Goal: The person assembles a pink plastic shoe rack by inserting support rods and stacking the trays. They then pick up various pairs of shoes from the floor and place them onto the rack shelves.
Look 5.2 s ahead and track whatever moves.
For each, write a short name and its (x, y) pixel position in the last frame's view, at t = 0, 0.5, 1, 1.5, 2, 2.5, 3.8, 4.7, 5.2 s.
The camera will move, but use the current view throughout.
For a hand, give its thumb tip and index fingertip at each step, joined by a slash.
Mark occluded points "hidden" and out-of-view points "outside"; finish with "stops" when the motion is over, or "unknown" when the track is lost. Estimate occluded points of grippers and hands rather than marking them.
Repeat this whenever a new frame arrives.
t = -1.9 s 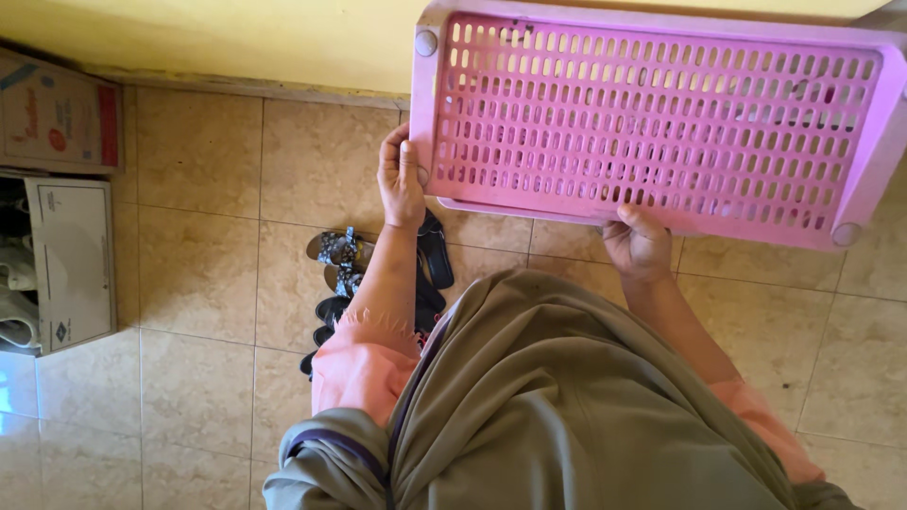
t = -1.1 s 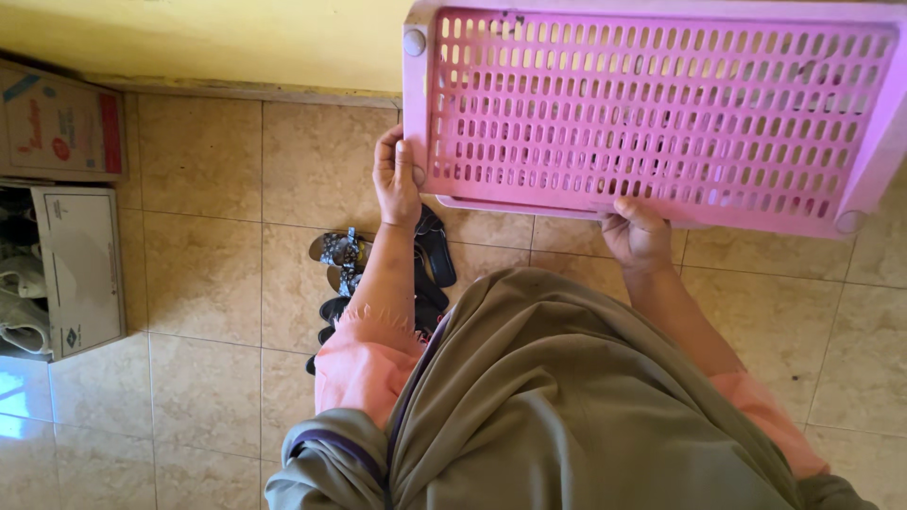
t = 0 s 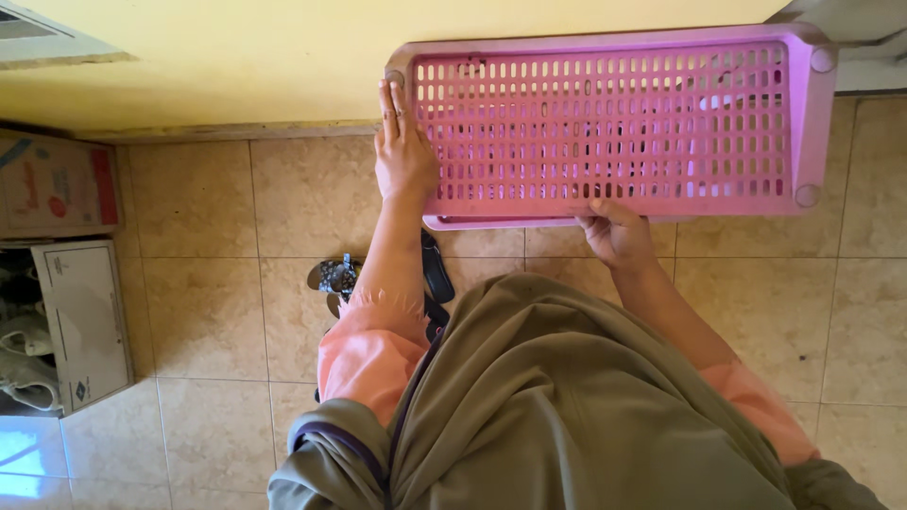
pink plastic rack top tray: (602, 127) (592, 134) (594, 124) (607, 124) (607, 125) (611, 109) (470, 78) (583, 109) (586, 127)
left hand: (418, 128)/(393, 83) (424, 131)/(382, 89) (399, 136)/(393, 131) (378, 167)/(393, 165) (428, 203)/(409, 180) (427, 195)/(420, 184) (482, 160)/(506, 162) (566, 197)/(575, 184) (568, 206)/(574, 192)
right hand: (599, 200)/(597, 196) (647, 214)/(627, 206) (688, 205)/(690, 181) (687, 202)/(679, 174) (478, 199)/(457, 193) (461, 201)/(453, 186) (673, 193)/(686, 154) (706, 192)/(708, 175) (696, 197)/(698, 183)

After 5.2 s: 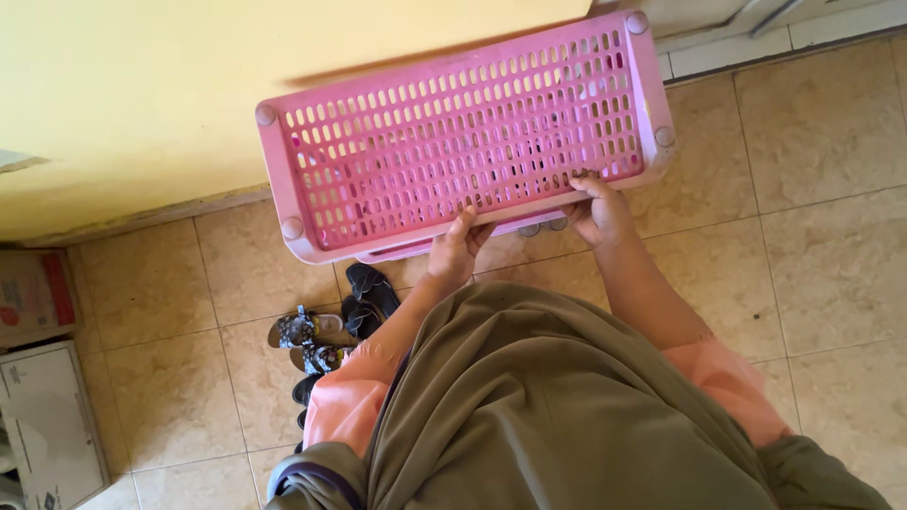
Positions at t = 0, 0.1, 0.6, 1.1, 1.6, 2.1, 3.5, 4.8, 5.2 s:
right hand: (579, 180)/(578, 168) (578, 184)/(576, 170) (575, 186)/(570, 171) (577, 189)/(570, 175) (578, 191)/(572, 173) (579, 191)/(573, 175) (634, 160)/(643, 144) (640, 164)/(640, 151) (663, 118)/(652, 132)

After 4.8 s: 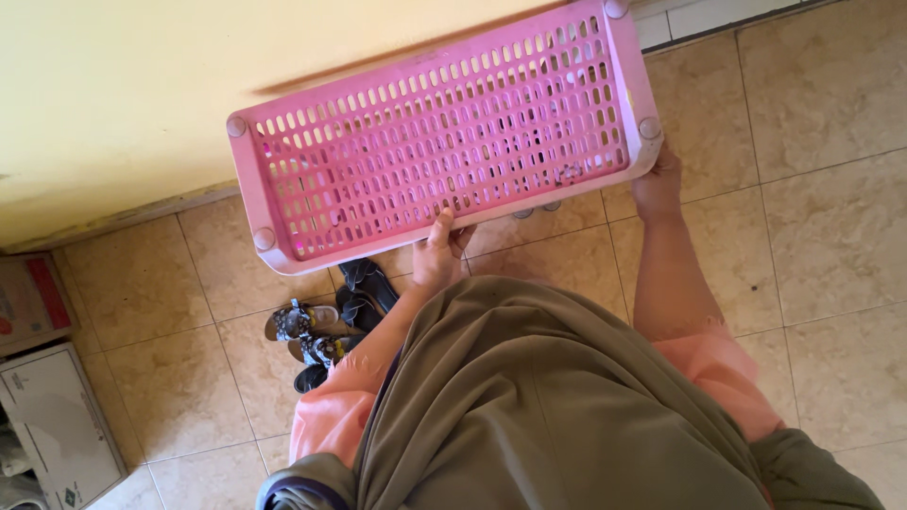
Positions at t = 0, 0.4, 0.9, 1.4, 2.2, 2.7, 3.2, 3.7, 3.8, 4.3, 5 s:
left hand: (445, 213)/(440, 201) (448, 213)/(443, 201) (451, 211)/(449, 200) (456, 213)/(454, 201) (465, 241)/(455, 219) (328, 243)/(304, 230) (313, 243)/(296, 228) (320, 241)/(313, 227) (321, 243)/(314, 228) (291, 224)/(307, 210) (302, 229)/(314, 213)
right hand: (631, 147)/(630, 132) (654, 97)/(643, 111) (635, 81)/(641, 105) outside (446, 226)/(426, 217) (448, 225)/(427, 216) (446, 221)/(425, 216) (448, 221)/(427, 213) (451, 224)/(429, 212) (333, 272)/(303, 225) (324, 252)/(281, 212)

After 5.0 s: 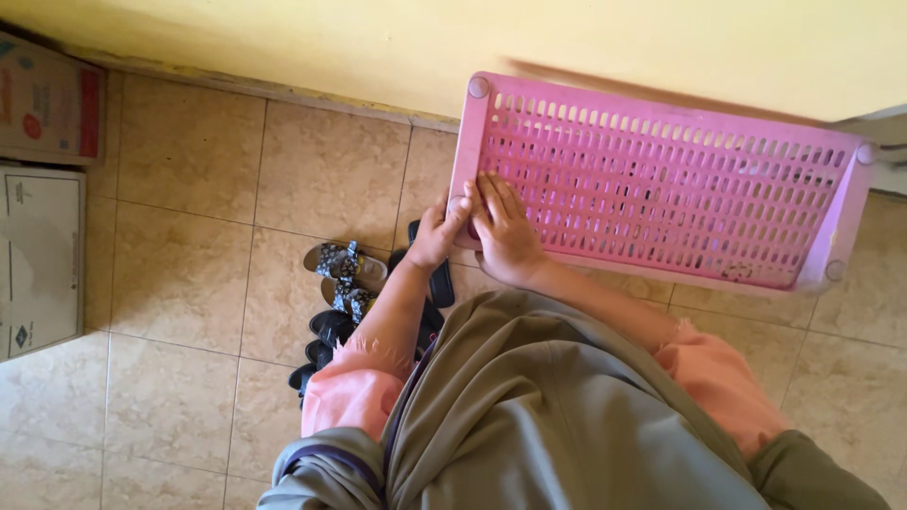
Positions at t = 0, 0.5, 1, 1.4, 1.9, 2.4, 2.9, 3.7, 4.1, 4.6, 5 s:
left hand: (465, 203)/(473, 190) (458, 204)/(466, 193) (459, 219)/(452, 197) (458, 216)/(452, 194) (455, 215)/(456, 197) (437, 203)/(451, 195) (463, 202)/(471, 200) (466, 218)/(465, 197) (465, 220)/(466, 199) (457, 222)/(463, 201) (453, 219)/(459, 203)
right hand: (479, 236)/(471, 183) (481, 235)/(469, 183) (491, 240)/(488, 184) (488, 237)/(475, 199) (487, 236)/(474, 206) (480, 229)/(476, 206) (497, 239)/(475, 204) (485, 232)/(476, 208) (484, 229)/(473, 205) (449, 236)/(459, 190) (443, 229)/(445, 203)

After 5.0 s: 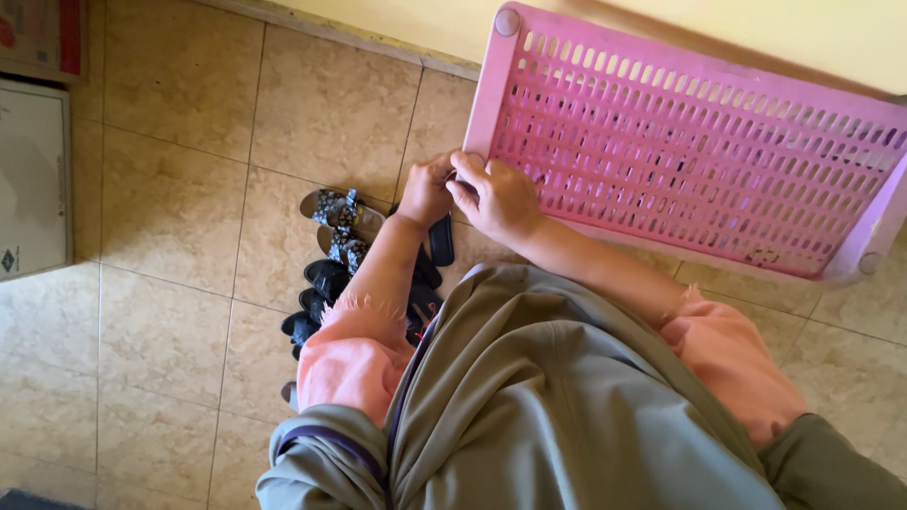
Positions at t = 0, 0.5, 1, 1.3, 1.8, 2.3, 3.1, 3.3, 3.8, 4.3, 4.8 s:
pink plastic rack top tray: (689, 146) (688, 151) (692, 152) (690, 153) (693, 154) (700, 160) (701, 158) (696, 155) (698, 153) (696, 155) (698, 168)
left hand: (463, 177)/(471, 160) (475, 185)/(469, 167) (468, 185)/(467, 167) (473, 185)/(472, 158) (452, 169)/(459, 149) (475, 162)/(461, 165) (460, 175)/(464, 147) (463, 176)/(469, 160) (463, 169)/(469, 152) (445, 162)/(466, 147) (449, 144)/(459, 128)
right hand: (451, 188)/(456, 158) (448, 187)/(452, 158) (451, 187)/(455, 156) (457, 201)/(456, 138) (492, 213)/(495, 193) (498, 211)/(498, 206) (464, 187)/(457, 147) (462, 188)/(458, 150) (467, 186)/(459, 149) (477, 190)/(459, 154) (480, 210)/(466, 158)

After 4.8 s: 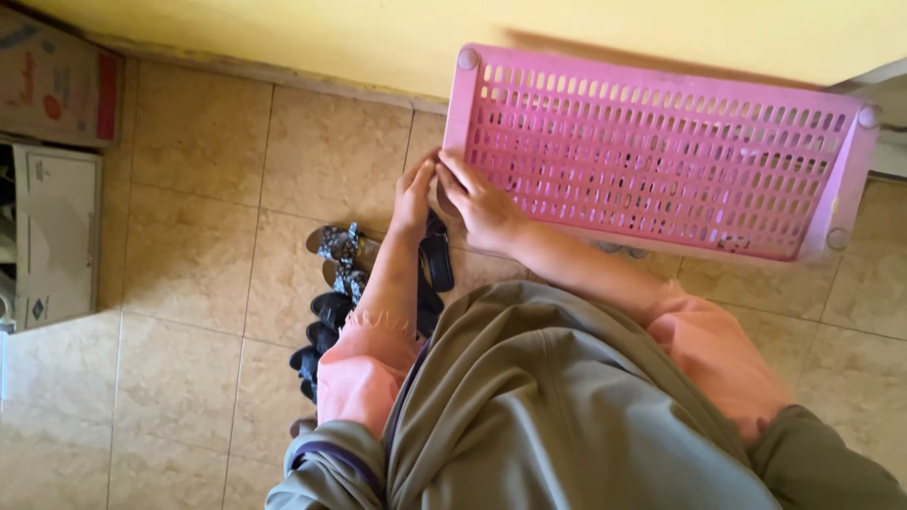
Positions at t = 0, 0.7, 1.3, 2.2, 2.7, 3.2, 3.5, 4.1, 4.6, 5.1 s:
pink plastic rack top tray: (655, 156) (655, 148) (658, 186) (549, 188) (549, 188) (549, 188) (549, 188) (549, 188) (549, 188) hidden
black slide sandal with white-trimmed straps: (438, 255) (438, 255) (438, 255) (438, 255) (426, 248) (464, 255) (515, 268) (561, 232) stops
black slide sandal with white-trimmed straps: (427, 293) (427, 293) (427, 293) (427, 293) (411, 256) (441, 266) (484, 270) (536, 235) (519, 228) (519, 228)
left hand: (431, 159)/(440, 145) (483, 157)/(449, 113) (496, 185)/(457, 152) (446, 290)/(428, 275) (441, 276)/(405, 274) (442, 279)/(429, 275) (489, 294)/(466, 273) (534, 214)/(521, 199) (514, 252)/(509, 239) (433, 311)/(426, 307)
right hand: (460, 213)/(442, 165) (523, 231)/(543, 193) (576, 226)/(579, 206) (481, 273)/(482, 271) (445, 267)/(458, 256) (476, 287)/(478, 272) (511, 299)/(520, 286) (570, 221)/(576, 212) (558, 237)/(572, 227) (460, 296)/(461, 290)

